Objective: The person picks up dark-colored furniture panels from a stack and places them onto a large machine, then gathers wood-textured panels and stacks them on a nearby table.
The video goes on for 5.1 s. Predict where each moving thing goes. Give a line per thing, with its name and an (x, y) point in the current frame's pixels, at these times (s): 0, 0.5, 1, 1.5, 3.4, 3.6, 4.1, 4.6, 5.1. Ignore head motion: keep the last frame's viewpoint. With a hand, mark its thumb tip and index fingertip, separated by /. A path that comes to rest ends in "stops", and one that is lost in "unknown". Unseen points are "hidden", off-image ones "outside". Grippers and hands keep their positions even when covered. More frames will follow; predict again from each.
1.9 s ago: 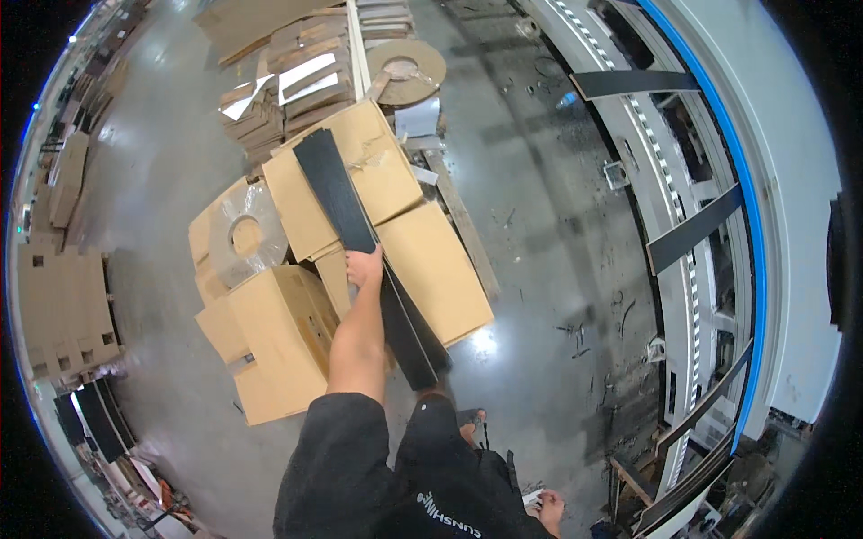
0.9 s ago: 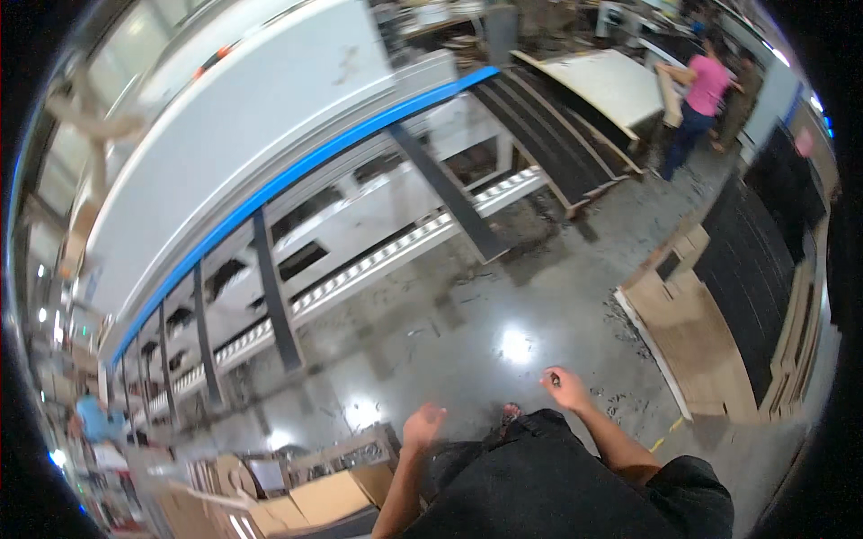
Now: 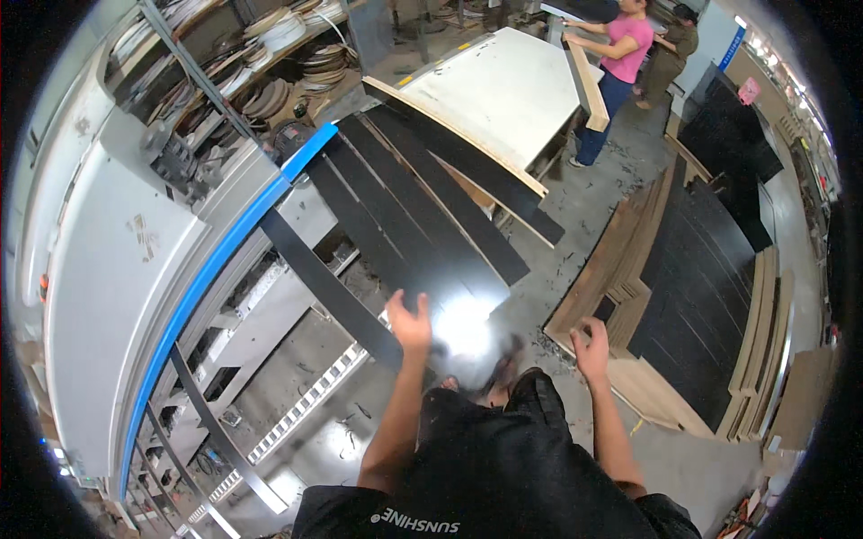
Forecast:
bundle of black panels with raw wood edges: (458, 141) (458, 141) (451, 127) (462, 117) (456, 122) (464, 122) stops
stack of long black panels: (452, 182) (452, 182) (458, 177) (464, 189) (454, 187) (464, 181) (467, 170) (466, 166) (447, 162)
left hand: (422, 297)/(401, 293) (435, 239)/(422, 243) (520, 224)/(501, 230) (526, 228)/(520, 237) (506, 209)/(502, 230) (516, 204)/(507, 214) (525, 185)/(510, 212) (525, 188)/(516, 199) (491, 167)/(481, 190)
right hand: (574, 333)/(584, 321) (537, 213)/(554, 190) (527, 202)/(530, 185) (544, 174)/(542, 160) (537, 178)/(531, 160) (538, 180)/(533, 164) stops

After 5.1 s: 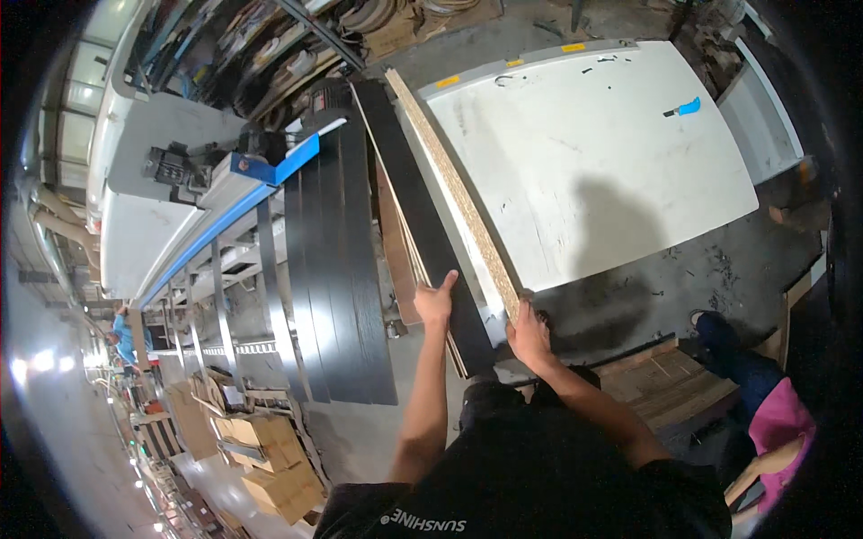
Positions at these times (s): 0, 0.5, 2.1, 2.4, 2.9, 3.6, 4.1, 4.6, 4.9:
bundle of black panels with raw wood edges: (458, 195) (456, 200) (652, 166) (665, 176) (686, 188) (679, 195) stops
stack of long black panels: (426, 229) (380, 242) (380, 242) (380, 242) (380, 242) (409, 235) (409, 235) (404, 241) (404, 243)
batch of long black panels: (334, 269) (334, 269) (334, 269) (334, 269) (334, 269) (345, 272) (357, 256) (358, 250) (368, 250)
left hand: (457, 274)/(437, 286) (482, 244)/(463, 260) (691, 156)/(672, 124) (701, 177)/(684, 146) (584, 222)/(564, 194) (303, 301)/(297, 314) (325, 288)/(323, 300) (348, 282)/(351, 298) (363, 273)/(364, 285)
right hand: (510, 323)/(525, 299) (512, 321)/(521, 300) (590, 269)/(556, 263) (638, 273)/(654, 271) (635, 250)/(669, 245) (430, 267)/(438, 271) (413, 263)/(447, 265) (417, 262)/(446, 262) (408, 264)/(442, 263)

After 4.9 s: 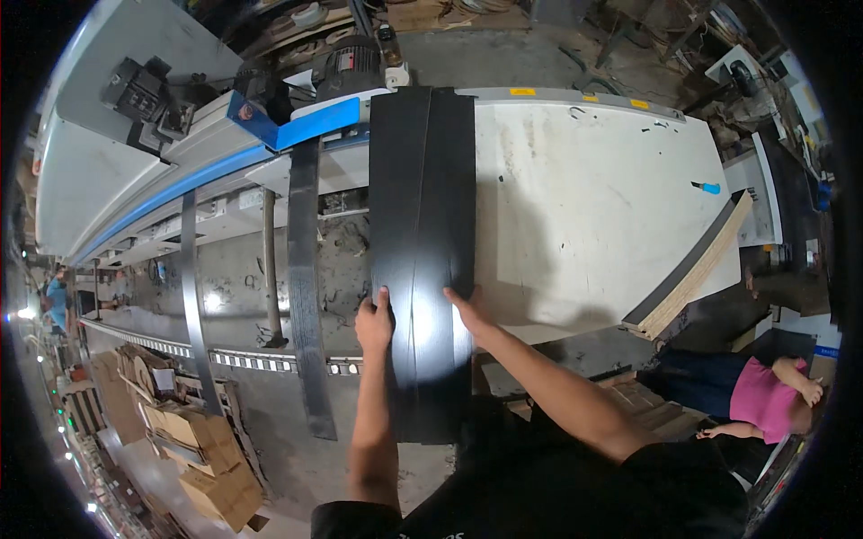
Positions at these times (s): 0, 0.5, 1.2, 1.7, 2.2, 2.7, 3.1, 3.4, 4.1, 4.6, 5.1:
stack of long black panels: (445, 263) (463, 261) (452, 258) (467, 257) (455, 253) (462, 249) (462, 246) (471, 245) (501, 244) (699, 236) (758, 323)
batch of long black panels: (395, 263) (432, 257) hidden hidden hidden hidden hidden hidden hidden hidden hidden
long black panel: (303, 283) (303, 283) (310, 275) (436, 249) hidden hidden hidden hidden hidden hidden hidden
long black panel: (191, 299) (191, 299) (191, 299) (191, 299) (309, 280) (461, 230) hidden hidden hidden hidden hidden
left hand: (382, 289)/(370, 299) (401, 290)/(389, 294) (337, 313)/(291, 292) (458, 294)/(407, 275) (332, 329)/(283, 315) (440, 303)/(392, 290) (451, 315)/(425, 300) (457, 322)/(441, 303) (456, 335)/(445, 306) (595, 332)/(584, 274) (694, 343)/(692, 308)
right hand: (445, 288)/(467, 286) (456, 279)/(461, 288) (444, 287)/(444, 291) (473, 271)/(459, 279) (450, 282)/(451, 286) (465, 276)/(456, 281) (449, 291)/(444, 290) (452, 296)/(443, 297) (467, 294)/(453, 284) (616, 292)/(595, 262) (713, 317)/(690, 306)

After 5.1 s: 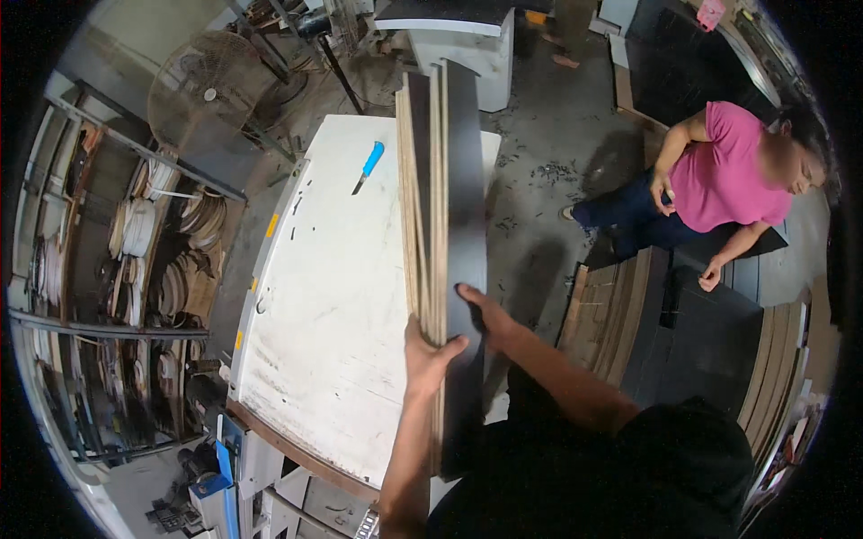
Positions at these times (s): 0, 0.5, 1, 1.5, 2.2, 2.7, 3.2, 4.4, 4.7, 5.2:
bundle of black panels with raw wood edges: (407, 229) (407, 229) (407, 229) (407, 229) (407, 229) (407, 229) (418, 224) (430, 243) stops
stack of long black panels: (452, 263) (473, 215) (452, 209) (460, 214) (455, 203) (451, 219) (460, 228) (462, 244) stops
left hand: (463, 339)/(432, 313) (490, 263)/(445, 251) (479, 259)/(431, 247) (481, 267)/(436, 251) (481, 259)/(436, 247) (420, 311)/(384, 314) (423, 356)/(418, 351) (360, 444)/(361, 435) (407, 430)/(436, 413) (410, 403)/(428, 377)
right hand: (459, 283)/(444, 294) (487, 223)/(463, 231) (474, 222)/(467, 232) (486, 231)/(493, 222) (469, 221)/(478, 217) (464, 225)/(473, 219) (493, 298)/(468, 316) (485, 293)/(473, 316) (492, 286)/(475, 311) (485, 280)/(473, 304)

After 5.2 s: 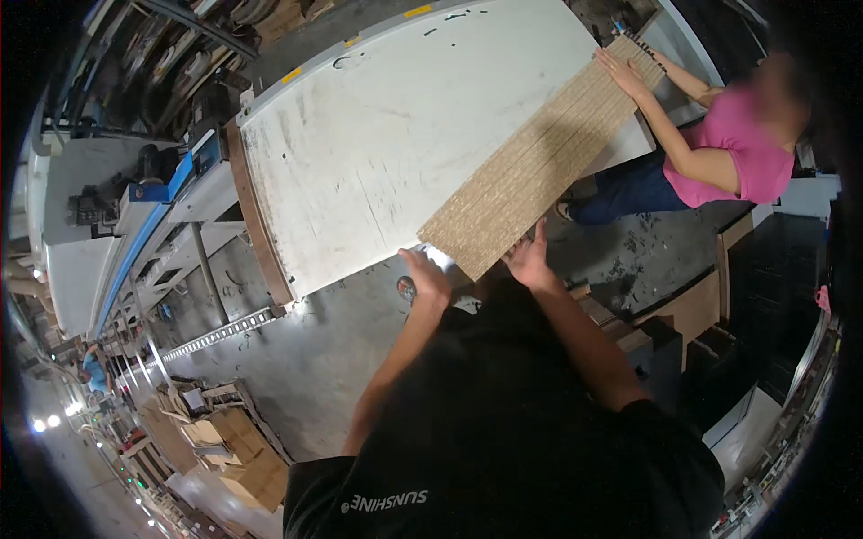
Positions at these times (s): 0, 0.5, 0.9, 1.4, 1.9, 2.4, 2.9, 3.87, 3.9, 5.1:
bundle of black panels with raw wood edges: (529, 146) (530, 146) (530, 144) (535, 132) (545, 136) (544, 133) (539, 135) (551, 132) (552, 132) (534, 145)
stack of long black panels: (553, 172) (555, 171) (554, 169) (561, 159) (569, 161) (565, 158) (561, 158) (573, 156) (573, 156) (553, 168)
left hand: (396, 248)/(425, 240) (409, 232)/(437, 220) (402, 255)/(404, 256) (375, 257)/(375, 250) (470, 264)/(432, 198) (484, 271)/(463, 204) unknown
right hand: (545, 219)/(512, 223) (541, 217)/(505, 218) (539, 222)/(519, 220) (506, 218)/(518, 213) (503, 220)/(515, 221) (496, 222)/(512, 220) (502, 223)/(544, 215) (468, 212)/(469, 183) (468, 212)/(469, 183) (520, 208)/(537, 206)

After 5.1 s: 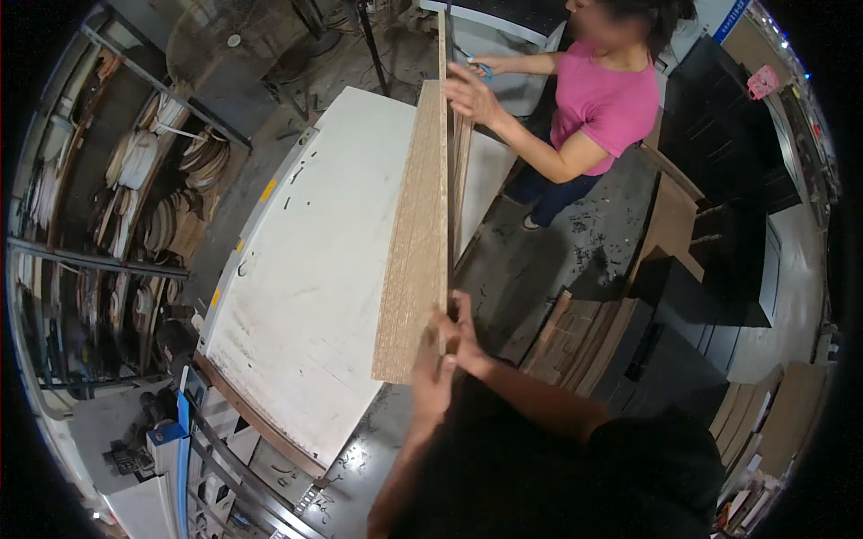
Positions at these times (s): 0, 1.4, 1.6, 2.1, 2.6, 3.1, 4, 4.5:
long black panel with raw wood edge: (445, 189) (313, 501) (325, 515) outside outside outside outside outside
small strip of dark edge banding: hidden (210, 443) (218, 467) (238, 525) (228, 506) hidden hidden hidden
left hand: (456, 358)/(426, 332) (394, 526)/(392, 526) (403, 536)/(401, 537) outside outside outside outside outside
right hand: (431, 312)/(447, 295) (229, 472)/(213, 424) (232, 488)/(239, 481) (249, 536)/(264, 530) (217, 505)/(225, 503) outside outside outside

